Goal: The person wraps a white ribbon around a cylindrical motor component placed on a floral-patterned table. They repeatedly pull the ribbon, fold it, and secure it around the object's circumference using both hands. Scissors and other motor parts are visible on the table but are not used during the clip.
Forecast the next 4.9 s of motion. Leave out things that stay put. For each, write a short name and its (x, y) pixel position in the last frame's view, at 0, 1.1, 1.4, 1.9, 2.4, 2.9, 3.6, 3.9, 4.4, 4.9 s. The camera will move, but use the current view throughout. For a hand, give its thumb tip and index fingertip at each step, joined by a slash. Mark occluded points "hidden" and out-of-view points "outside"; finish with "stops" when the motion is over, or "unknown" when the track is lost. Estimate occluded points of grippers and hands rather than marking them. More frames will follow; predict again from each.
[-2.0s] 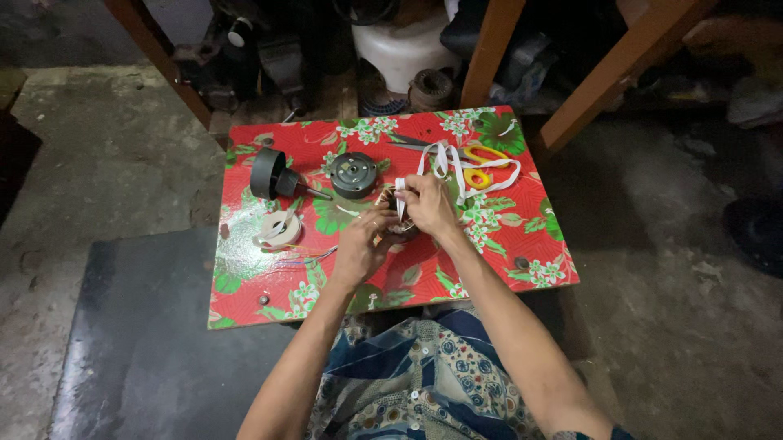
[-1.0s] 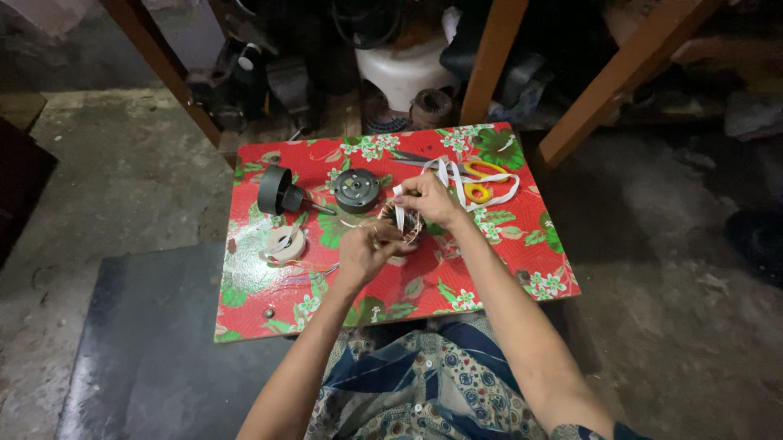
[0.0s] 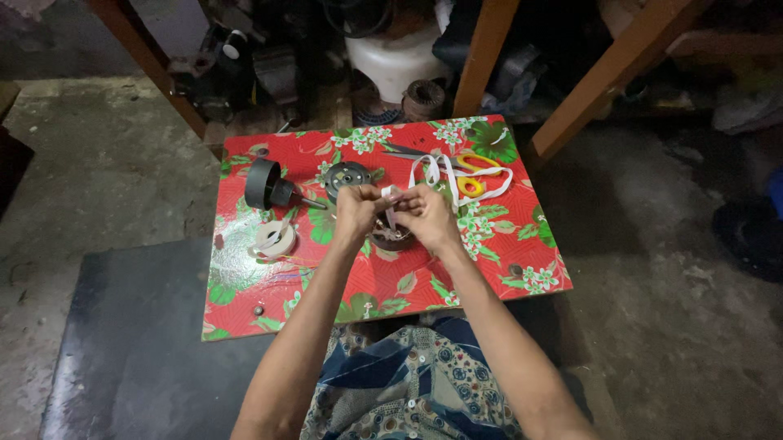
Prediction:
white ribbon: (394, 198) (412, 183) (413, 182) (414, 179) (412, 183) (412, 184) (403, 199) (417, 210) (409, 307) (428, 285)
left hand: (392, 198)/(389, 200) (397, 251)/(391, 220) (398, 240)/(394, 228) (391, 240)/(399, 229) (391, 241)/(397, 230) (386, 241)/(396, 227) (399, 222)/(396, 218) (390, 213)/(390, 209) stops
right hand: (395, 217)/(401, 198) (394, 205)/(402, 210) (393, 203)/(404, 209) (397, 199)/(405, 204) (397, 199)/(407, 207) (397, 201)/(399, 207) (397, 210)/(396, 204) (431, 225)/(424, 219) (420, 363)/(422, 336) (469, 220)/(461, 203)

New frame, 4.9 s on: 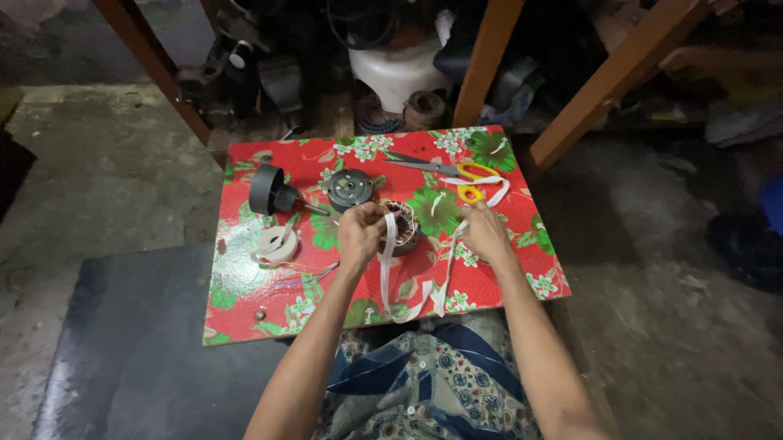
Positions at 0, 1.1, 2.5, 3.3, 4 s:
white ribbon: (428, 291) (426, 295) (387, 292) stops
right hand: (468, 227)/(460, 210) (443, 195)/(449, 194) (406, 264)/(414, 269) (404, 259)/(413, 269) (400, 253)/(408, 263)

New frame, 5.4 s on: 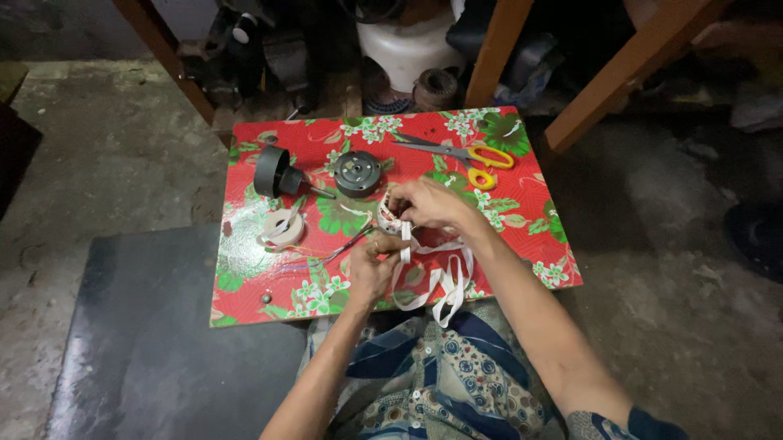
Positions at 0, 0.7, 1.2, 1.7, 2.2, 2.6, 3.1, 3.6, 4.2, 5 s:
white ribbon: (434, 279) (433, 276) (431, 277) (418, 262) (413, 265) (410, 263) (412, 240) (409, 240) (408, 233) (419, 191)
right hand: (405, 219)/(394, 207) (407, 211)/(403, 210) (405, 211)/(402, 205) (439, 139)/(434, 139) (417, 206)/(403, 196) (408, 191)/(407, 188) (427, 169)/(418, 148) (411, 183)/(411, 181) (416, 209)/(406, 199) (442, 123)/(443, 123)

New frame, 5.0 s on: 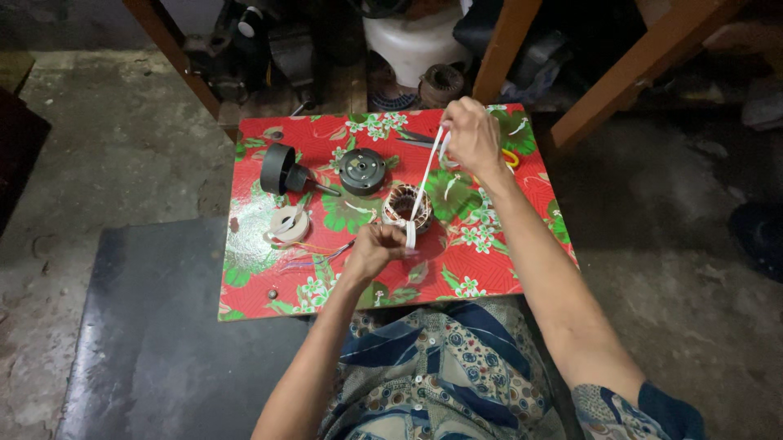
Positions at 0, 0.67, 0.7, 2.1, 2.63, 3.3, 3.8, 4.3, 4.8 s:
white ribbon: (422, 189) (411, 227) (410, 227) (408, 191) (412, 170) (440, 172) (438, 175) (440, 168) (408, 186)
left hand: (411, 252)/(408, 248) (412, 245)/(409, 245) (413, 245)/(409, 245) (399, 200)/(395, 188) (416, 190)/(400, 192) (400, 179)/(384, 189) (397, 174)/(388, 180) (393, 187)/(389, 175) (416, 234)/(407, 220)
right hand: (447, 122)/(448, 123) (422, 209)/(403, 207) (424, 209)/(404, 208) (412, 170)/(404, 163) (418, 153)/(416, 133) (409, 208)/(412, 197) (406, 204)/(407, 191) (407, 193)/(415, 197) (402, 187)/(411, 188)

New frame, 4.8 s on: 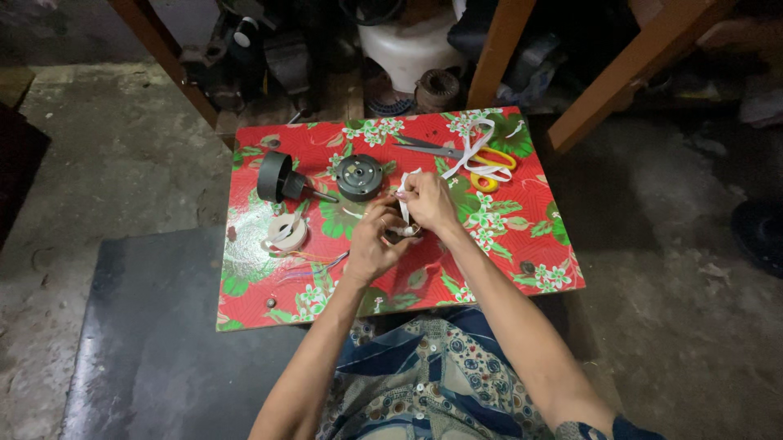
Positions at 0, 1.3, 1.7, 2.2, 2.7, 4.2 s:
left hand: (413, 241)/(403, 228) (405, 218)/(401, 216) (407, 217)/(400, 215) (402, 217)/(400, 217) (399, 216)/(398, 216) (401, 171)/(411, 178)
right hand: (398, 194)/(408, 195) (399, 198)/(404, 197) (400, 198)/(404, 197) (406, 195)/(409, 188) (406, 218)/(415, 194) (412, 212)/(399, 202)

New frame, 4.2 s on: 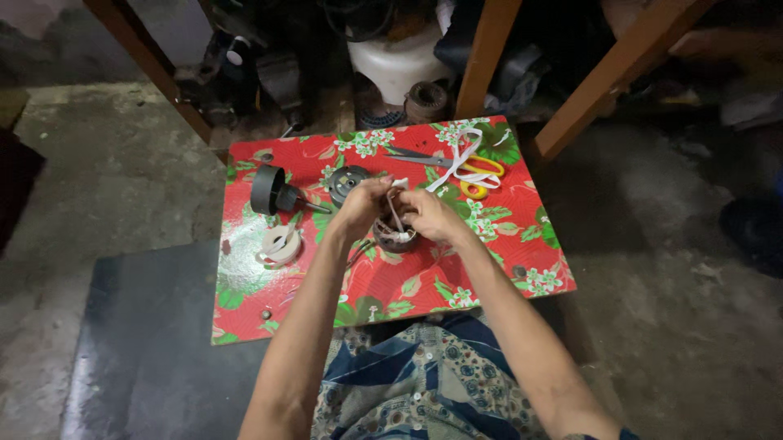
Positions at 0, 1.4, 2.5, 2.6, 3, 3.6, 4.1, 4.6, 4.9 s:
left hand: (388, 181)/(398, 187) (407, 243)/(385, 190) (401, 250)/(386, 197) (407, 252)/(381, 193) (399, 244)/(386, 219) (394, 245)/(390, 233) (399, 242)/(392, 233) (390, 213)/(377, 210) (393, 205)/(389, 210)
right hand: (400, 221)/(387, 211) (387, 207)/(395, 203) (385, 202)/(390, 206) (386, 203)/(388, 206) (383, 202)/(392, 208) (382, 198)/(391, 200) (383, 199)/(390, 202) (383, 201)/(385, 202) (392, 186)/(391, 185)

